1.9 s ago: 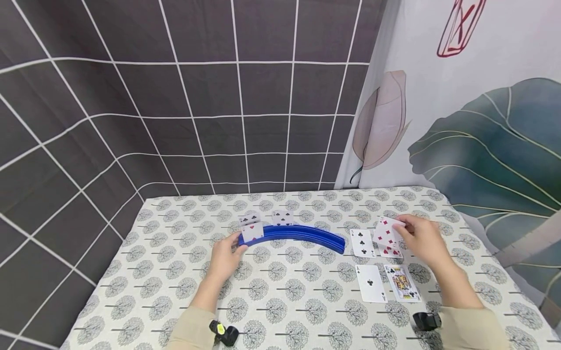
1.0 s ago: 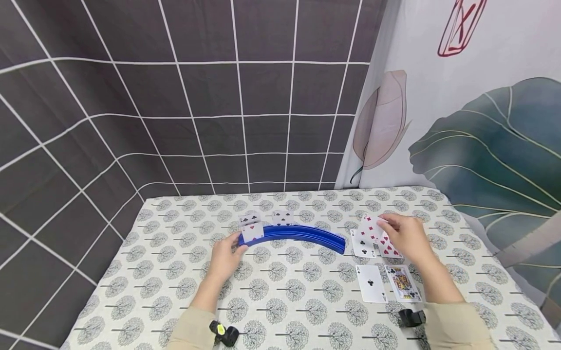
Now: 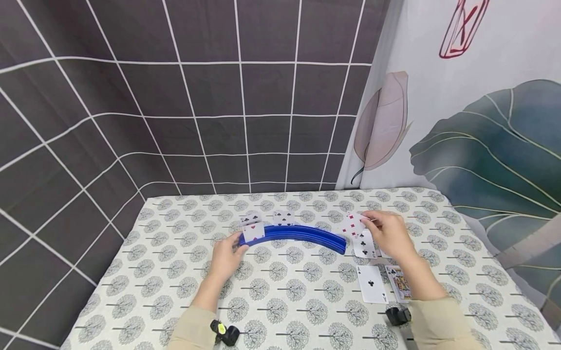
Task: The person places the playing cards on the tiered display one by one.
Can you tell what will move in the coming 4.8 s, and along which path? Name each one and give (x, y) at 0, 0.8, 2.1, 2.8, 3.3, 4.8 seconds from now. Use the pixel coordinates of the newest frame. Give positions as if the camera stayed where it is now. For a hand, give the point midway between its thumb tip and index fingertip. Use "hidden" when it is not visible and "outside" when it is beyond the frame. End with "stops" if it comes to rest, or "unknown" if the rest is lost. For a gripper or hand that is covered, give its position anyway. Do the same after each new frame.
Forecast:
red diamonds playing card: (352, 226) (335, 225) (308, 228) (294, 228) (289, 227) (285, 226)
right hand: (367, 218) (351, 217) (319, 223) (305, 223) stops

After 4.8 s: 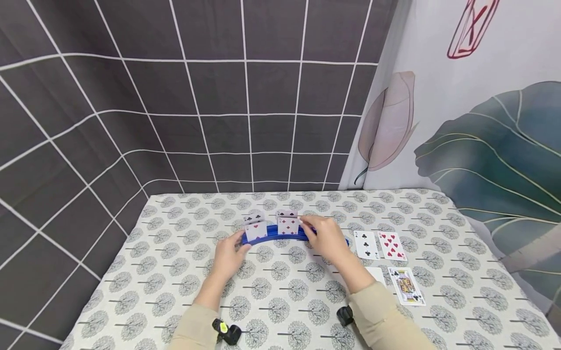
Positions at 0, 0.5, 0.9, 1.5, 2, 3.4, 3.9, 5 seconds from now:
right hand: (305, 222) (313, 222) (323, 222) (337, 222) (349, 222) (373, 224) (380, 230) (394, 239)

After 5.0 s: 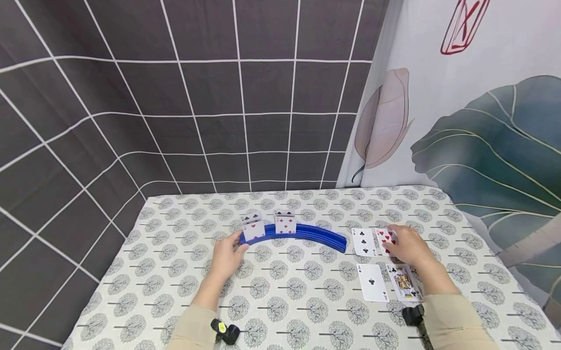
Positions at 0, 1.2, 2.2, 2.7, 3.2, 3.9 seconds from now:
nine of hearts playing card: (386, 241) (389, 242) (383, 227) (372, 221) (358, 218) (343, 215)
right hand: (391, 236) (396, 234) (394, 215) (385, 211) (371, 209) (354, 208)

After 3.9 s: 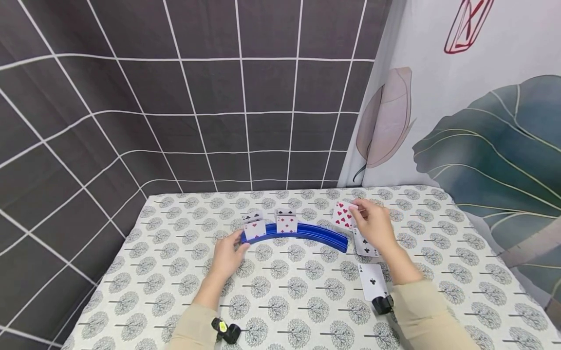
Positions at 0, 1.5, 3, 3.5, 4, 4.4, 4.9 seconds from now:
nine of hearts playing card: (345, 215) (318, 214) (317, 219) stops
right hand: (355, 208) (327, 208) (330, 219) (340, 222) (355, 227) (363, 231) (374, 237)

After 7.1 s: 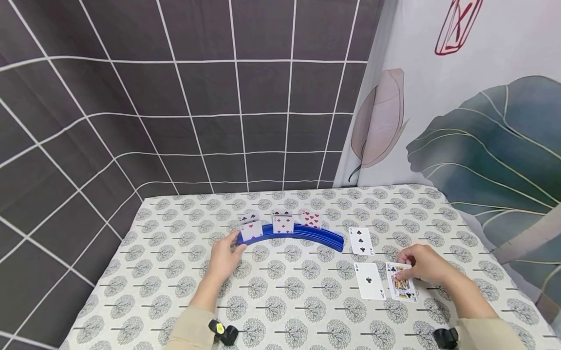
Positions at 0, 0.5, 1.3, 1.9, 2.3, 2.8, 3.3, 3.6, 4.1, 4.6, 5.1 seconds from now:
king of clubs playing card: (401, 281) (392, 255) (371, 233) (356, 226) (344, 227) (330, 227) (322, 227) (317, 227) (311, 226) stops
right hand: (404, 276) (398, 246) (382, 226) (367, 220) (354, 220) (339, 221) (330, 222) (325, 222) (318, 223) (316, 226) (321, 227)

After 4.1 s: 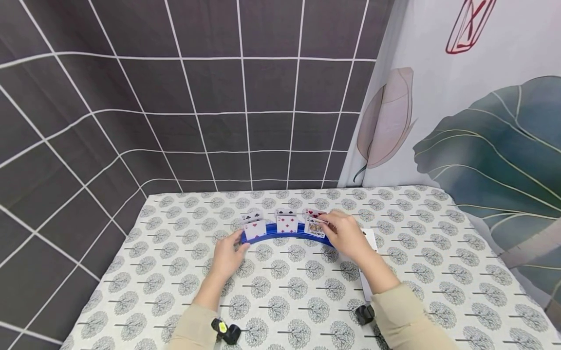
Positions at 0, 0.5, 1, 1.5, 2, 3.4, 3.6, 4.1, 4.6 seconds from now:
right hand: (323, 223) (321, 226) (325, 228) (333, 227) (344, 226) (366, 231) (368, 232) (371, 238) (371, 240)

